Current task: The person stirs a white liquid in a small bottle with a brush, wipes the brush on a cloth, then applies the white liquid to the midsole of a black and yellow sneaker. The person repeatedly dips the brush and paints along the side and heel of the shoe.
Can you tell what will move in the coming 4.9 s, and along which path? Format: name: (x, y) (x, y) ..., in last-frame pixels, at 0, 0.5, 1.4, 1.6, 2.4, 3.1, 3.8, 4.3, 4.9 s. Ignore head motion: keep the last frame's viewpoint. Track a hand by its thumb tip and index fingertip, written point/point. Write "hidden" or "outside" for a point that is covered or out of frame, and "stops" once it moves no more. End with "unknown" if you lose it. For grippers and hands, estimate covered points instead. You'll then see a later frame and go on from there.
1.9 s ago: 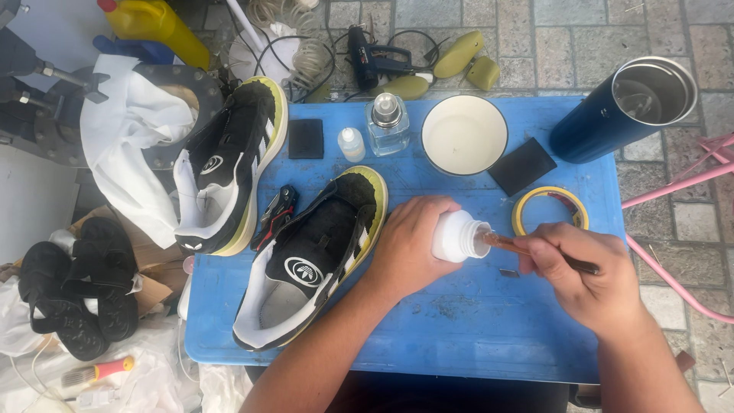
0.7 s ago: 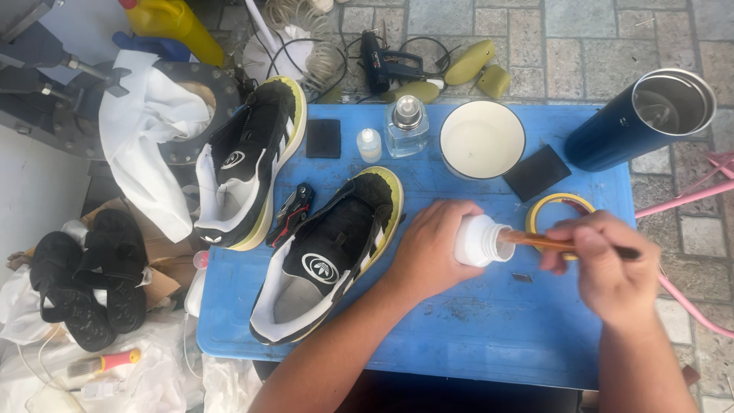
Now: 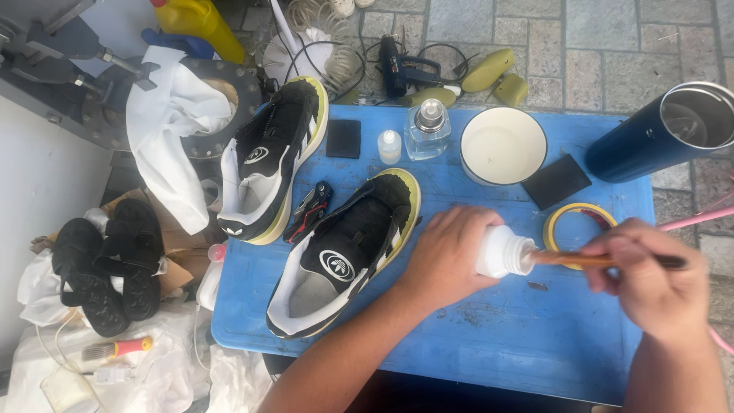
orange-handled paintbrush: (591, 260) (575, 260) (609, 256) (625, 262) (639, 275) (560, 271) (560, 259) (574, 250) (571, 243)
left hand: (498, 272)/(498, 220) (498, 267)/(492, 213) (509, 277)/(493, 216) (512, 284)/(496, 212) (511, 287)/(493, 213) (503, 266)/(503, 222) stops
right hand: (611, 243)/(583, 257) (595, 245)/(571, 252) (679, 235)/(635, 262) (705, 245)/(657, 269) (714, 273)/(679, 275) (569, 271)/(554, 262) (554, 268)/(548, 249) (561, 252)/(548, 244) (581, 241)/(573, 230)

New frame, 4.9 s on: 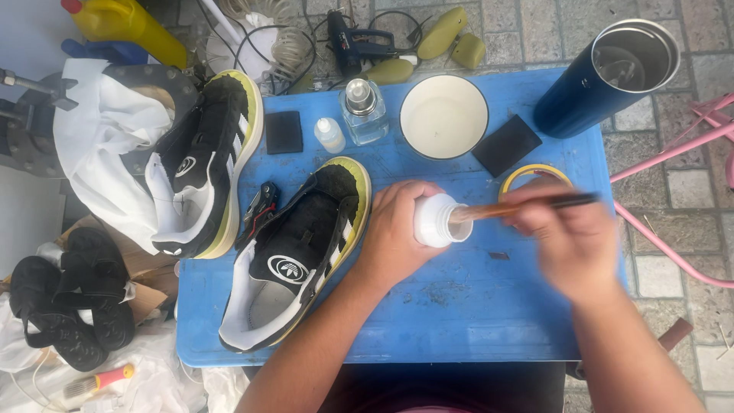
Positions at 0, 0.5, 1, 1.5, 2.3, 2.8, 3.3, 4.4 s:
small white plastic bottle: (440, 220) (434, 222) (430, 224) (435, 226) (437, 185) (442, 186) stops
orange-handled paintbrush: (514, 209) (483, 234) (486, 237) (495, 241) hidden hidden (528, 154) (538, 163)
white wiping cloth: (222, 390) (222, 390) (222, 390) (222, 390) (222, 390) (222, 390) (251, 369) (308, 397)
left hand: (454, 236)/(432, 193) (459, 240)/(431, 192) (459, 243)/(427, 194) (463, 245)/(430, 194) (450, 222)/(407, 169) (217, 387)/(221, 370) (258, 374)/(250, 380) (273, 366)/(279, 353)
right hand: (522, 205)/(514, 195) (473, 240)/(472, 224) (467, 256)/(467, 238) (472, 260)/(466, 237) unknown

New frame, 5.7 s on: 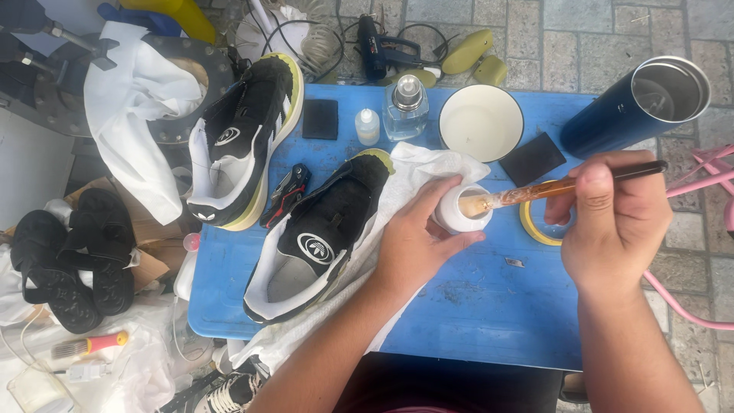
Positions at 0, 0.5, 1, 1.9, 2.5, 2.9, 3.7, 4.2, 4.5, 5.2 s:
orange-handled paintbrush: (560, 188) (608, 187) (600, 210) (615, 242) (594, 271) (582, 277) (631, 265) (573, 290) (553, 300) (561, 292)
white wiping cloth: (396, 206) (396, 206) (397, 242) (514, 295) (466, 301) (455, 308) (458, 320) (473, 319) (458, 340) (361, 323)
left hand: (482, 241)/(459, 178) (467, 260)/(439, 182) (403, 270)/(405, 239) (525, 279)/(536, 251) (557, 283)/(525, 266) (554, 301)/(508, 279) (482, 242)/(448, 244) (484, 268)/(487, 249) (491, 308)/(461, 286) (369, 263)/(350, 253)
right hand: (593, 169)/(584, 181) (711, 183)/(667, 194) (695, 223)/(654, 221) (668, 261)/(650, 245) (645, 281)/(607, 267) (646, 278)/(604, 274) (729, 282)/(686, 292) (643, 308)/(610, 292) (625, 312)/(592, 300) (637, 295)/(603, 297)

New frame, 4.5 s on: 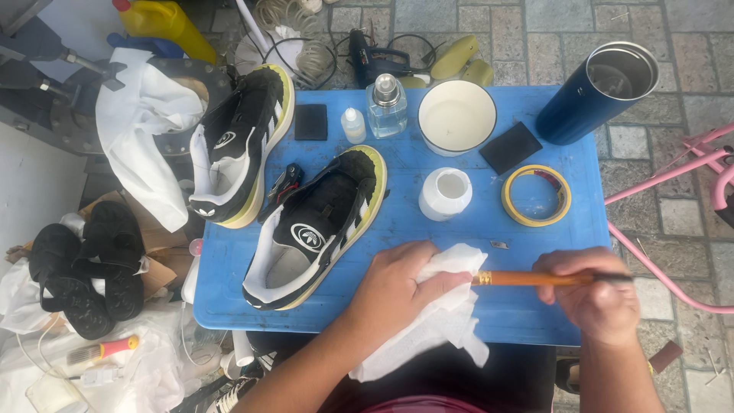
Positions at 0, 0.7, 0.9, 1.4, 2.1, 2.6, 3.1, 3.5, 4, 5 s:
orange-handled paintbrush: (530, 278) (542, 273) (511, 280) (534, 279) (527, 273) (533, 271) (557, 264) (594, 233) (608, 227) (641, 218)
white wiping cloth: (434, 312) (337, 298) (373, 293) (289, 367) (134, 376) (238, 356) stops
left hand: (464, 282)/(438, 265) (348, 243)/(331, 235) (381, 253)/(365, 238) (294, 355)/(288, 332) (178, 363)/(160, 309) (464, 279)/(457, 245) (428, 265)/(415, 223) (424, 299)/(397, 253) (453, 254)/(412, 187) (356, 271)/(331, 249)
right hand: (597, 285)/(566, 275) (611, 270)/(581, 275) (575, 273)/(547, 278) (592, 289)/(554, 272) (566, 282)/(551, 269) (570, 281)/(557, 268) (603, 279)/(586, 266) (641, 260)/(623, 251) (660, 249)/(634, 237) (723, 254)/(688, 238)

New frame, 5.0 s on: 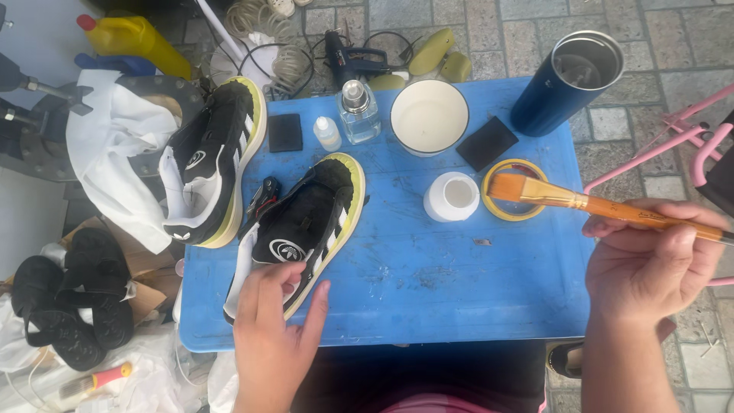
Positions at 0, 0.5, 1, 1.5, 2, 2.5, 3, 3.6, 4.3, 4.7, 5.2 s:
orange-handled paintbrush: (608, 208) (569, 218) (511, 190) (483, 180) (495, 182) (483, 182) (551, 190) (555, 194) (473, 266) (480, 279) (494, 252)
black and yellow sneaker: (298, 235) (296, 237) (295, 257) (321, 246) (298, 245) (293, 248) (291, 249) (303, 264) (311, 268) stops
left hand: (327, 283)/(298, 263) (309, 288)/(269, 261) (272, 278)/(241, 258) (291, 256)/(267, 237) (303, 291)/(297, 277) (247, 259)/(232, 242) (295, 299)/(281, 286) (279, 268)/(271, 259) (291, 267)/(281, 241) stops
right hand: (686, 240)/(653, 224) (575, 226)/(593, 204) (502, 196)/(511, 177) (471, 188)/(480, 172) (487, 188)/(492, 174) (469, 191)/(477, 178) (559, 188)/(567, 185) (611, 204)/(589, 204) (516, 271)/(504, 265) (524, 281)/(521, 270) (537, 258)/(532, 255)

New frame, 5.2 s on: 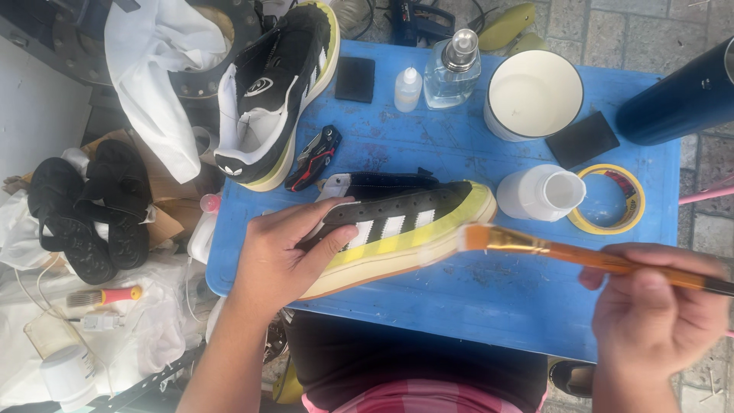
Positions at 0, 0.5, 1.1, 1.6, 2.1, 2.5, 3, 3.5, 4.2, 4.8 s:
orange-handled paintbrush: (591, 258) (678, 230) (655, 209) (612, 184) (669, 197) (675, 204) (658, 213) (634, 252) (577, 278) (584, 285)
right hand: (653, 277)/(637, 270) outside/(729, 261) (659, 210)/(669, 205) (596, 178)/(609, 181) outside/(713, 219) outside/(712, 240) outside/(694, 258) (705, 276)/(667, 284) (632, 301)/(620, 290) (630, 307)/(617, 295)

